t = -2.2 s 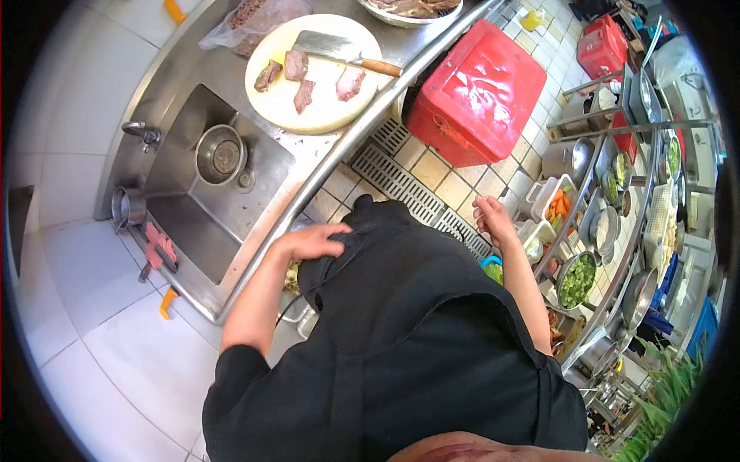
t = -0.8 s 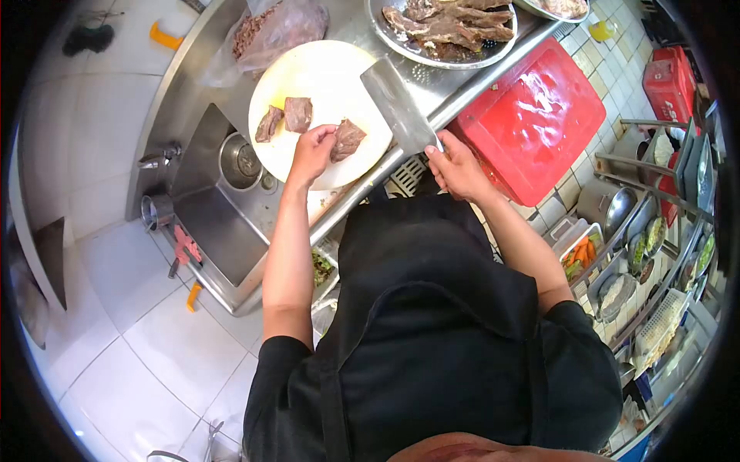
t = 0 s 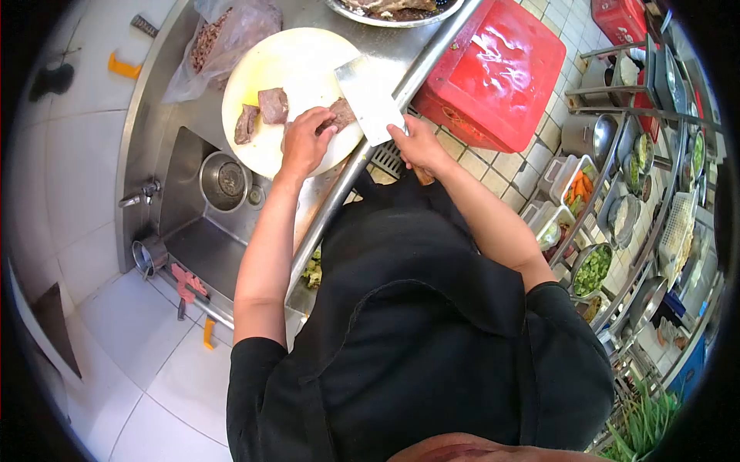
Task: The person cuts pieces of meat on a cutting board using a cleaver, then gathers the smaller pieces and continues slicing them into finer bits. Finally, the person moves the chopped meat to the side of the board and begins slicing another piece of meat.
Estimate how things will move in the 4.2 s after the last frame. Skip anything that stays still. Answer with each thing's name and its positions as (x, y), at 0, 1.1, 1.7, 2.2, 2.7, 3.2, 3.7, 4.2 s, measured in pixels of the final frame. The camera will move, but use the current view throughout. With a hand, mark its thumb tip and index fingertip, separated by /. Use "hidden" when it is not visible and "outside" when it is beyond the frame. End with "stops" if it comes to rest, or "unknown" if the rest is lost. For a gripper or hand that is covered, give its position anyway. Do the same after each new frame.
cleaver with wooden handle: (372, 104) (375, 109) (375, 116) (368, 117) (362, 121) (357, 125) (354, 134) (346, 138)
left hand: (333, 126)/(332, 113) (336, 124)/(332, 113) (334, 124)/(331, 112) (329, 121)/(328, 113) (326, 123)/(324, 117) (323, 127)/(320, 123) (321, 132)/(319, 128) (320, 133)/(318, 129)
right hand: (388, 123)/(388, 126) (392, 131)/(394, 133) (394, 136)/(397, 137) (388, 134)/(392, 135) (381, 139)/(384, 139) (375, 139)/(378, 138) (372, 147)/(378, 148) (363, 152)/(374, 151)

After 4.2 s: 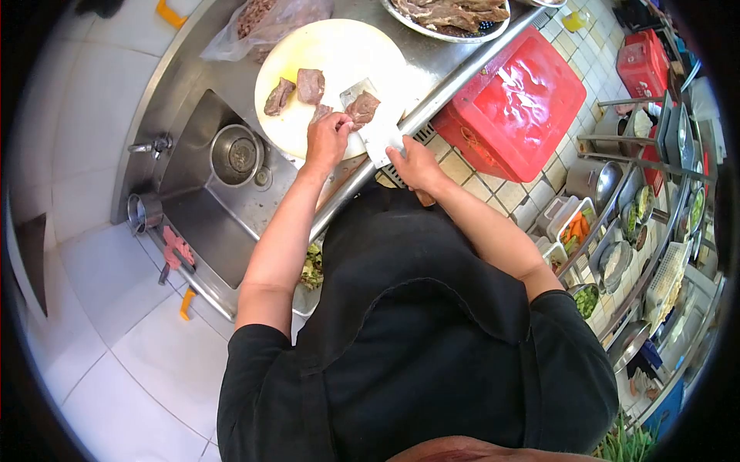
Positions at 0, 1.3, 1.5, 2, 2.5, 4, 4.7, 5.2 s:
cleaver with wooden handle: (376, 129) (388, 144) (421, 146) (411, 124) (388, 108) (376, 109) (372, 111) (367, 110)
left hand: (350, 121)/(348, 117) (347, 121)/(345, 117) (347, 114)/(343, 98) (366, 116)/(364, 104) (369, 111)/(365, 97) (367, 114)/(360, 106) (363, 116)/(359, 109) (362, 118)/(358, 110)
right hand: (388, 147)/(397, 149) (410, 158)/(418, 156) (441, 170)/(446, 165) (434, 152)/(442, 148) (431, 138)/(433, 131) (427, 139)/(421, 124) (423, 137)/(418, 124) (414, 140)/(412, 131)

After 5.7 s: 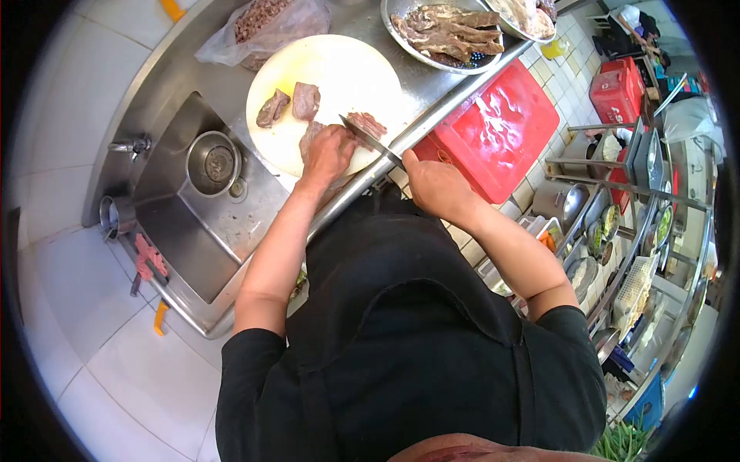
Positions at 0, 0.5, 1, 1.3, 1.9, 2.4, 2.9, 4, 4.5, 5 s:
cleaver with wooden handle: (373, 141) (363, 130) (377, 146) (370, 135) (363, 140) (357, 138) (351, 133) (361, 151) (365, 134) (434, 159)
thick pinkish chunk of meat: (364, 129) (362, 128) (368, 116) stops
flat brownish piece of meat: (310, 141) (310, 141) (336, 152) (341, 150) (351, 146) (350, 146) (350, 146) (348, 146) (346, 142) (355, 130)
left hand: (353, 140)/(349, 131) (345, 137)/(341, 126) (325, 156)/(333, 139) (331, 149)/(331, 138) (339, 142)/(342, 131) (340, 141)/(340, 132) (340, 142)/(338, 134) (338, 142)/(336, 137) (344, 149)/(337, 136) (340, 127)/(364, 89)
right hand: (419, 174)/(416, 163) (405, 159)/(405, 149) (415, 170)/(419, 164) (403, 164)/(408, 155) (408, 172)/(405, 163) (400, 169)/(399, 158) (392, 161)/(388, 151) (403, 182)/(401, 168) (397, 169)/(403, 160) (446, 193)/(454, 190)

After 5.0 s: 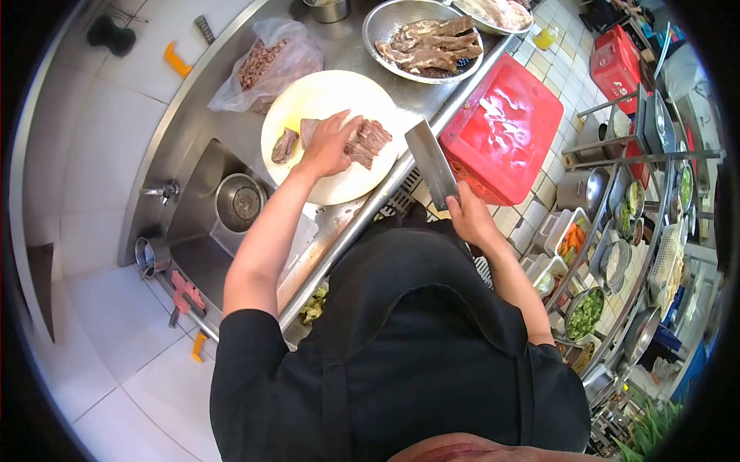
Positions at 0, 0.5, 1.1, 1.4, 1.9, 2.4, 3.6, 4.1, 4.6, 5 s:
cleaver with wooden handle: (434, 166) (435, 181) (384, 152) (377, 150) (380, 144) (369, 145) (362, 141) (366, 147) (355, 136) (365, 152)
thick pinkish chunk of meat: (371, 136) (364, 149) (363, 149) (357, 152) (362, 151) (369, 156) (367, 147) stops
left hand: (346, 153)/(359, 115) (357, 170)/(357, 137) (373, 163)/(350, 132) (354, 164)/(349, 158) (358, 150)/(354, 143) (361, 149)/(358, 137) (360, 150)/(358, 141) (357, 153)/(355, 146) stops
right hand: (450, 196)/(458, 192) (452, 209)/(459, 204) (413, 179)/(416, 173) (411, 183)/(411, 174) (411, 173)/(411, 166) (404, 175)/(405, 170) (397, 173)/(397, 167) (406, 185)/(404, 174) (391, 164)/(390, 157) (404, 185)/(403, 178)

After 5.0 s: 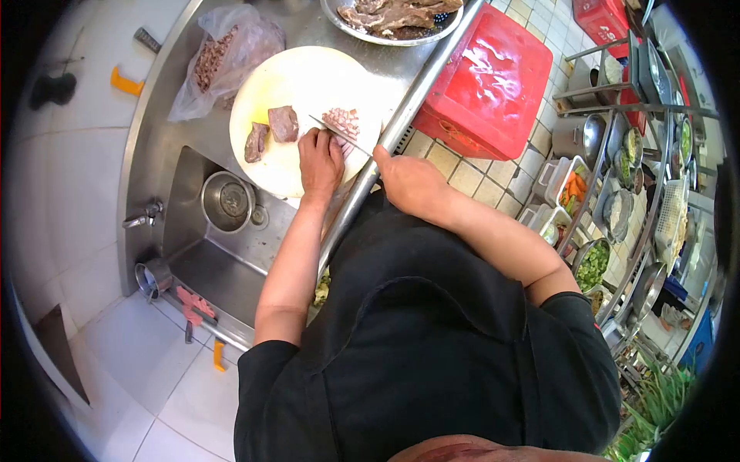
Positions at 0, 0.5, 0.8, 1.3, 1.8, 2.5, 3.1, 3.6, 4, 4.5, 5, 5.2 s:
cleaver with wooden handle: (343, 137) (328, 122) (340, 139) (327, 124) (338, 142) (338, 144) (336, 148) (328, 139) (335, 152) (326, 143) stops
left hand: (334, 139)/(330, 130) (332, 139)/(328, 132) (331, 141)/(326, 131) (330, 140)/(325, 133) (327, 142)/(323, 134) (323, 142)/(320, 134) (321, 144)/(319, 139) (319, 144)/(316, 138) (317, 147)/(315, 142) (314, 150)/(312, 144) (318, 150)/(315, 144) (310, 148)/(308, 143)
right hand: (392, 169)/(390, 161) (372, 144)/(369, 136) (390, 171)/(387, 163) (372, 147)/(369, 137) (384, 172)/(382, 166) (385, 176)/(381, 160) (384, 179)/(382, 170) (370, 157)/(367, 150) (380, 176)/(377, 167) (373, 165)/(370, 155) (374, 176)/(374, 166) (371, 161)/(370, 154)

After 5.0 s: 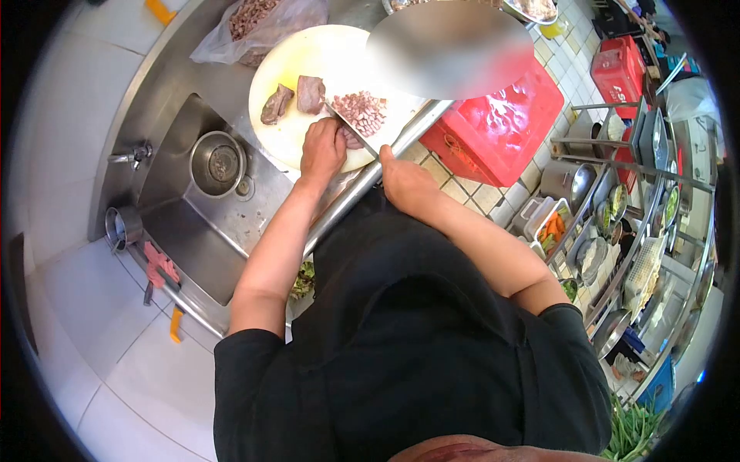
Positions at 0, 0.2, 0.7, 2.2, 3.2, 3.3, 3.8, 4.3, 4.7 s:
cleaver with wooden handle: (353, 131) (356, 125) (377, 127) (351, 133) (342, 124) (341, 124) (343, 129) (348, 140) (346, 140)
left hand: (340, 129)/(338, 122) (333, 125)/(331, 119) (322, 118)/(327, 110) (335, 126)/(332, 122) (332, 133)/(335, 129) (334, 136)/(334, 130) (339, 144)/(340, 137) (336, 145)/(337, 141) (334, 147)/(337, 145)
right hand: (392, 168)/(393, 159) (393, 152)/(393, 146) (406, 160)/(413, 150) (390, 166)/(389, 159) (381, 156)/(381, 145) (377, 152)/(377, 139) (378, 153)/(378, 143) (381, 175)/(382, 163) (381, 176)/(383, 163)

